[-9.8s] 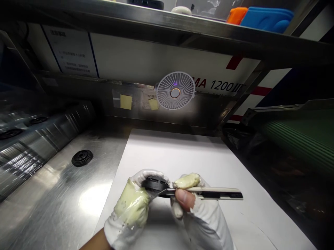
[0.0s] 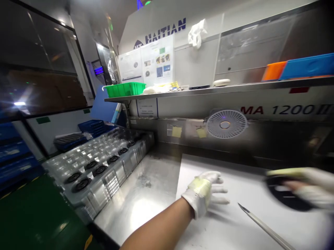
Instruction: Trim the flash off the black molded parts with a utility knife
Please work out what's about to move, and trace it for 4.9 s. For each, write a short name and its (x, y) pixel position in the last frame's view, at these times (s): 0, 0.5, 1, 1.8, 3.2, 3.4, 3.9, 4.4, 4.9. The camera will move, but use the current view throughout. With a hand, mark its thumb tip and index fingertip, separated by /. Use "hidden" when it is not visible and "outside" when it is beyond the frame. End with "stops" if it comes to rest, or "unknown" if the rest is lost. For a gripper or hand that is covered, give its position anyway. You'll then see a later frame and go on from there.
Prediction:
utility knife: (265, 228) (257, 219) (218, 182) (202, 193) (208, 193) stops
black molded disc: (289, 193) (193, 179) (198, 182) (196, 183) (198, 187) (197, 186) (198, 185) (199, 189) (199, 188)
left hand: (218, 177)/(223, 177) (193, 167)/(196, 169) (197, 164)/(198, 167) (195, 170)/(195, 170) (197, 172)/(198, 172) (194, 169)/(195, 170) (196, 170)/(198, 170) (197, 174)/(199, 172) (197, 174)/(198, 169)
right hand: (240, 177)/(234, 174) (273, 233)/(270, 223) (223, 184)/(217, 186) (205, 196)/(204, 205) (210, 198)/(207, 201) (203, 202)/(201, 206) (210, 197)/(209, 207) (212, 198)/(212, 205) (208, 200)/(206, 206)

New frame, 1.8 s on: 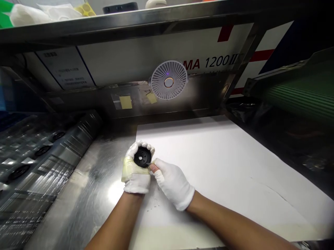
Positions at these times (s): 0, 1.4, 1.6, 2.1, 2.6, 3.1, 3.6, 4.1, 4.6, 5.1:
utility knife: (149, 165) (155, 161) (155, 161) (155, 162) (157, 161) (156, 162) (154, 164) (157, 162) (154, 162) (152, 163)
left hand: (139, 144)/(140, 144) (143, 144)/(144, 143) (140, 143)/(141, 144) (141, 143)/(143, 143) (143, 147)/(145, 144) (143, 147)/(144, 141) (139, 144)/(142, 145) (143, 148)/(148, 142) (142, 146)/(145, 141) (139, 144)/(141, 145)
right hand: (153, 164)/(154, 172) (158, 163)/(157, 167) (152, 170)/(152, 174) (158, 163)/(158, 172) (160, 163)/(161, 168) (156, 167)/(156, 172) (157, 166)/(157, 172) (160, 163)/(157, 164) (156, 166)/(156, 172) (154, 167)/(155, 172)

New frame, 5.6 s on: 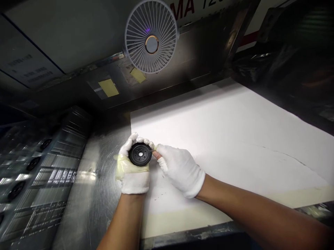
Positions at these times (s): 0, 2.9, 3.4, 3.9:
black molded disc: (140, 154) (137, 154) (129, 155) hidden
left hand: (132, 141)/(134, 136) (116, 142)/(124, 133) (104, 143)/(114, 134) (120, 140)/(125, 132)

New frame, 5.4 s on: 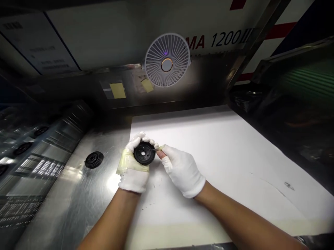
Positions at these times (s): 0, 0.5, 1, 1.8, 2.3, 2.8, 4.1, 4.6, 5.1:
utility knife: (157, 149) (147, 160) (156, 150) (155, 154) (147, 162) (149, 161) (148, 162) (153, 157) (155, 156)
left hand: (141, 138)/(142, 135) (136, 138)/(135, 136) (140, 138)/(143, 135) (139, 140)/(142, 134) (137, 138)/(138, 135) (137, 136)/(138, 136) (137, 137)/(139, 137) (141, 138)/(142, 136) (141, 140)/(145, 135)
right hand: (160, 151)/(161, 158) (153, 160)/(153, 166) (160, 153)/(160, 159) (158, 157)/(156, 159) (153, 162)/(153, 167) (153, 162)/(154, 167) (152, 164)/(153, 168) (157, 160)/(156, 163) (159, 160)/(156, 161)

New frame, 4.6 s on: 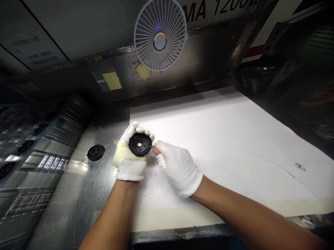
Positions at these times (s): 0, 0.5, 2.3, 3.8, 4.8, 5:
utility knife: (151, 147) (153, 145) (231, 128) (195, 131) (191, 141) (191, 141)
black molded disc: (140, 144) (142, 144) hidden (150, 150) (154, 161) (154, 161)
right hand: (156, 149)/(155, 152) (157, 149)/(156, 150) (242, 100)/(221, 95) (169, 138)/(169, 138) (161, 150)/(166, 152) (161, 150)/(166, 153)

